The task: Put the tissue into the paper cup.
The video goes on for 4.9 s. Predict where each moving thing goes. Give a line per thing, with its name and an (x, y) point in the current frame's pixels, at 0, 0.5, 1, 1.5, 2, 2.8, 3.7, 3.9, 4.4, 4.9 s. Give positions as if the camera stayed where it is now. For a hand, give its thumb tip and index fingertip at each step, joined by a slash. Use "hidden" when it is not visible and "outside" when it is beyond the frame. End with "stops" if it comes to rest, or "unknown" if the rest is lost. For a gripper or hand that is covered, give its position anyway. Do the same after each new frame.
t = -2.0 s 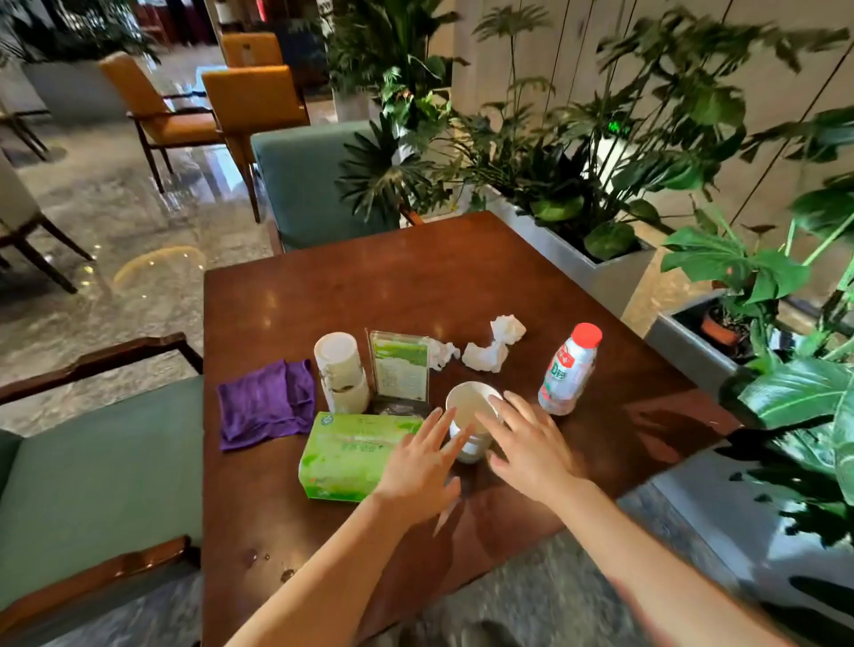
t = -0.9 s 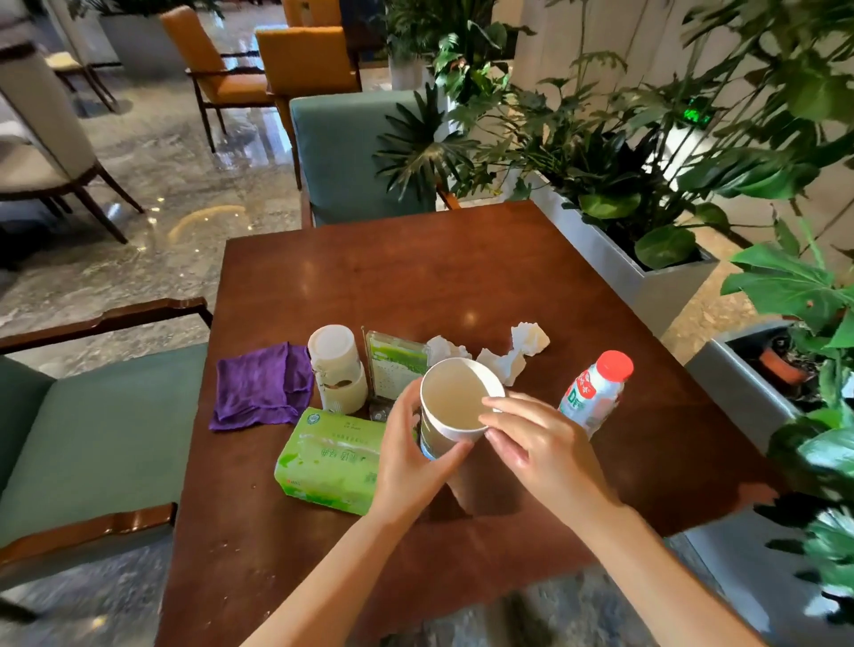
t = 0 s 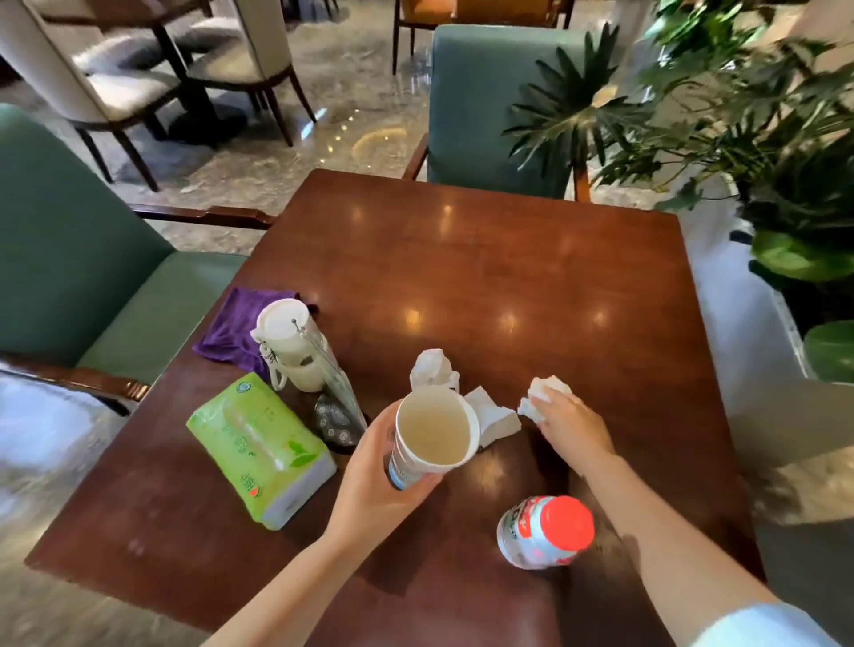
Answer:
white paper cup: (432, 436) (441, 436) (442, 432) (433, 440) (405, 448) (420, 427) (389, 459) (379, 460) (400, 455) (421, 449)
crumpled white tissue: (543, 396) (524, 357) (454, 426) (428, 443) (398, 454) hidden hidden hidden hidden hidden
crumpled white tissue: (492, 418) (492, 418) (492, 418) (492, 418) (482, 415) (445, 431) (399, 459) (388, 463) (409, 457) hidden
crumpled white tissue: (434, 371) (434, 371) (434, 371) (434, 371) (434, 371) (434, 371) (429, 374) (432, 372) (461, 380) (443, 425)
left hand: (445, 471)/(418, 403) (458, 466)/(428, 402) (471, 462)/(435, 394) (448, 470)/(412, 405) (421, 480)/(380, 419) (450, 458)/(403, 393) (412, 489)/(368, 420) (404, 493)/(359, 427) (419, 490)/(379, 424) (447, 481)/(410, 411)
right hand: (544, 412)/(535, 393) (539, 384)/(523, 355) (462, 458)/(449, 413) (517, 388)/(507, 363) (497, 431)/(484, 420) (448, 447)/(438, 414) (441, 389)/(415, 357) (450, 393)/(422, 373) (487, 396)/(470, 397) (458, 446)/(456, 432)

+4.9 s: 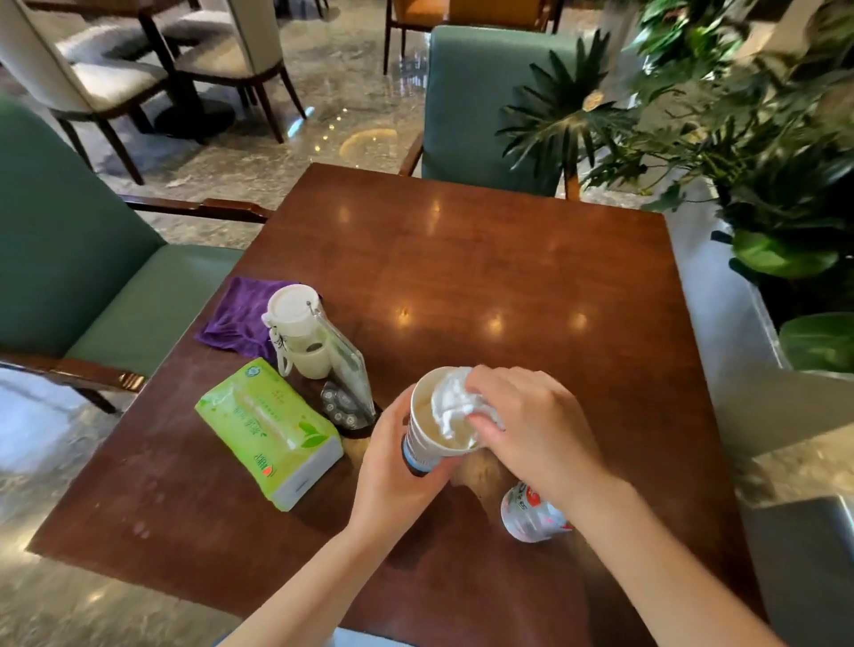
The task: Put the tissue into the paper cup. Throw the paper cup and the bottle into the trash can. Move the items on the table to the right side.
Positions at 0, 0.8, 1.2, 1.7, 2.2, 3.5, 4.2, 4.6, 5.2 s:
white paper cup: (438, 422) (440, 441) (449, 452) (419, 435) (284, 415) (57, 468) (202, 498) (195, 499) (195, 499)
crumpled white tissue: (456, 402) (449, 450) (445, 477) (415, 460) (194, 454) outside (160, 482) hidden hidden
white bottle with red cap: (532, 514) (532, 514) (538, 512) (502, 491) (226, 518) outside (177, 499) (180, 483) (180, 483)
left hand: (460, 455)/(423, 389) (435, 492)/(415, 417) (443, 507)/(420, 428) (412, 491)/(380, 412) (182, 492)/(138, 399) outside (162, 490)/(167, 472) (140, 497)/(153, 474) outside
right hand: (473, 419)/(472, 405) (414, 492)/(422, 469) (565, 524)/(558, 469) (510, 533)/(509, 471) (226, 549)/(199, 476) outside (165, 513)/(171, 492) (152, 520)/(172, 489) outside

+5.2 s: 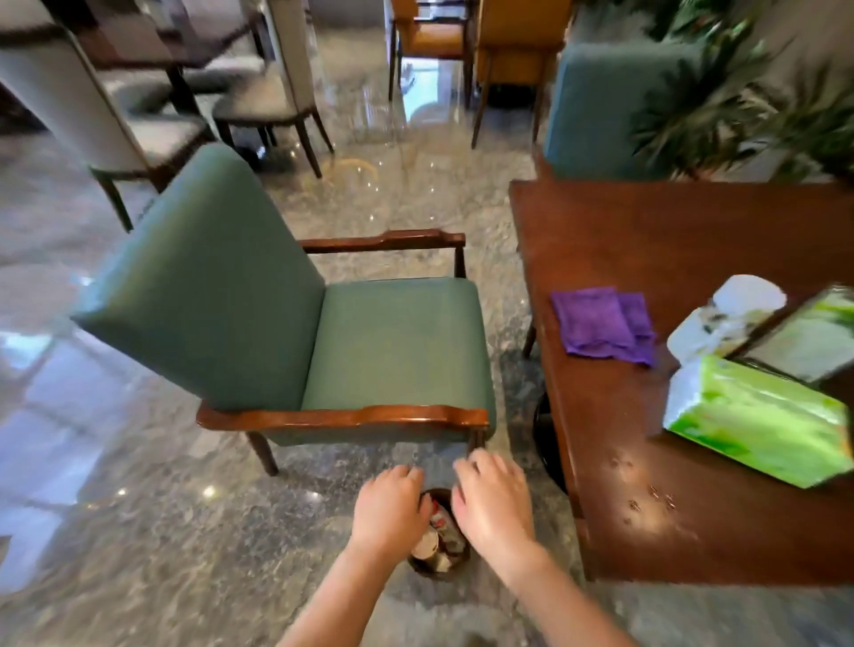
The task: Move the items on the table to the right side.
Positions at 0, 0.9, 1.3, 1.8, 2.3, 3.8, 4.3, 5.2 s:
acrylic table sign stand: (805, 341) (805, 341) (805, 341) (805, 341) (805, 341) outside outside outside
left hand: (432, 483)/(426, 467) (759, 525)/(736, 501) outside outside outside outside/(841, 442) outside/(848, 440) outside
right hand: (460, 509)/(463, 489) (831, 514)/(839, 486) outside outside outside outside outside (836, 446)/(783, 422)

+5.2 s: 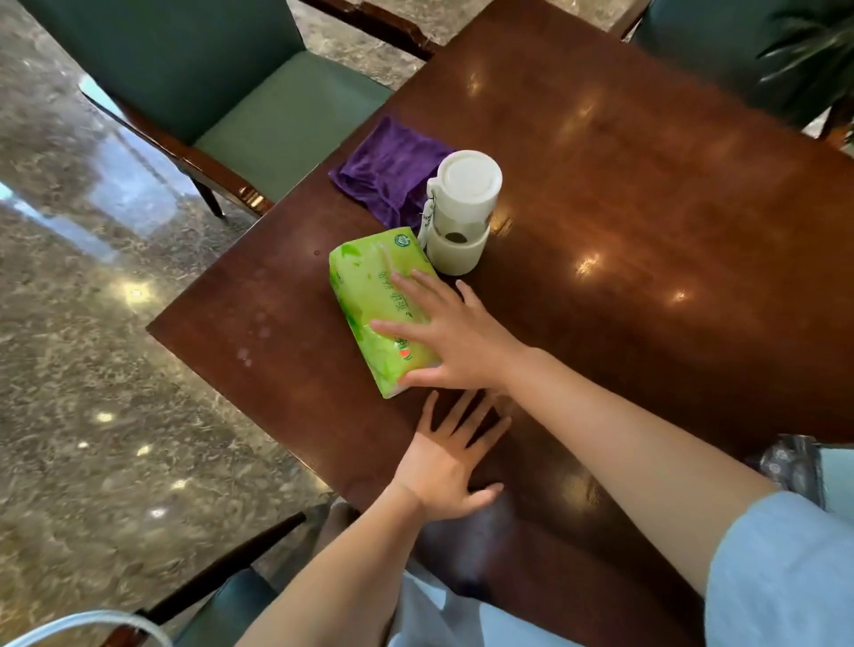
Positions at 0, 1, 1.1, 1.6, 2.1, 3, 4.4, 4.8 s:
green tissue pack: (387, 307) (460, 316) (512, 341) (731, 499) (744, 520) (754, 537) stops
white tumbler with strap: (460, 212) (460, 212) (460, 212) (460, 212) (460, 212) (457, 214) (762, 380) (747, 373)
right hand: (407, 376)/(377, 323) (514, 372)/(487, 310) (557, 401)/(538, 335) (731, 590)/(780, 535) (729, 602)/(791, 555) (472, 224)/(467, 144) (788, 391)/(833, 340) (770, 389)/(836, 341)

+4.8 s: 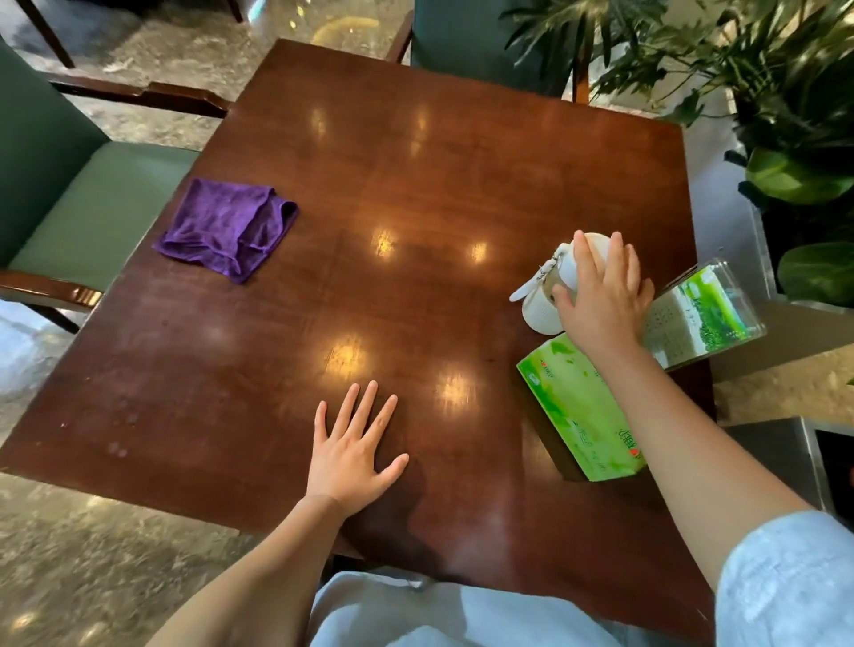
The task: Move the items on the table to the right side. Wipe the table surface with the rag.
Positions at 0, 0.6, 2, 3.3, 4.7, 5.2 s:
purple rag: (227, 227) (227, 227) (239, 229) (215, 327) (53, 440) (179, 358)
left hand: (405, 453)/(391, 395) (382, 412)/(371, 389) (217, 232)/(227, 203) (167, 270)/(182, 241) (173, 275)/(182, 236) (177, 276)/(185, 239)
right hand: (560, 287)/(581, 235) (423, 387)/(418, 364) (232, 231)/(235, 205) (173, 335)/(181, 287) (29, 443)/(87, 396) (146, 338)/(182, 303)

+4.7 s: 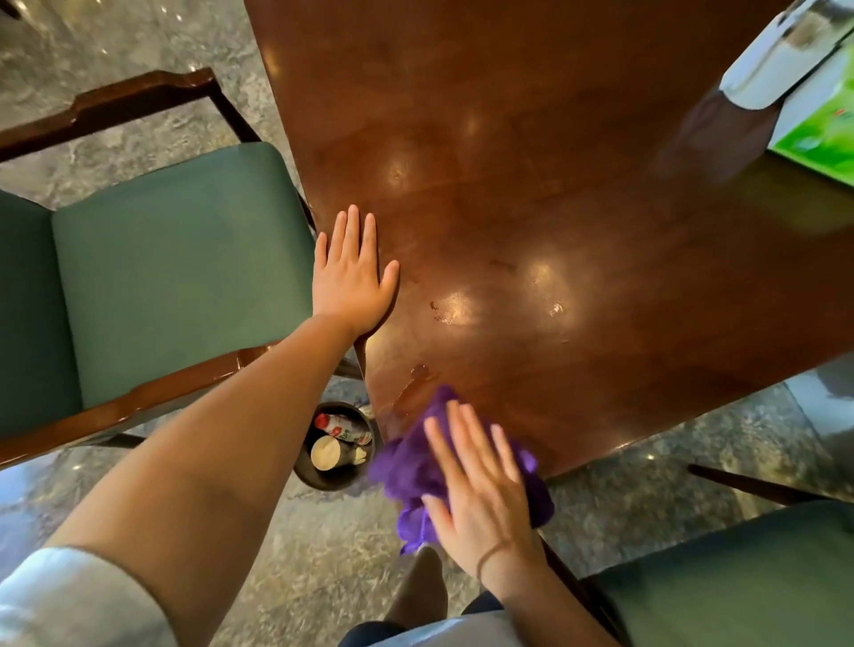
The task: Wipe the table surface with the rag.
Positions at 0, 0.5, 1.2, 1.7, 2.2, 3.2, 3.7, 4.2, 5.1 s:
purple rag: (451, 470) (467, 331) (427, 477) (428, 485) (429, 523) (377, 62) (352, 94) (350, 106) (411, 72)
left hand: (394, 257)/(366, 212) (391, 259)/(365, 217) (409, 385)/(386, 318) (435, 514)/(424, 454) (423, 546)/(435, 523) (358, 112)/(363, 73) (344, 108)/(343, 97) (354, 135)/(335, 98) (616, 97)/(585, 81)
right hand: (425, 490)/(435, 415) (433, 329)/(434, 276) (419, 490)/(411, 420) (446, 513)/(441, 464) (462, 534)/(447, 512) (407, 103)/(376, 72) (369, 97)/(356, 94) (358, 123)/(344, 85) (702, 58)/(690, 42)

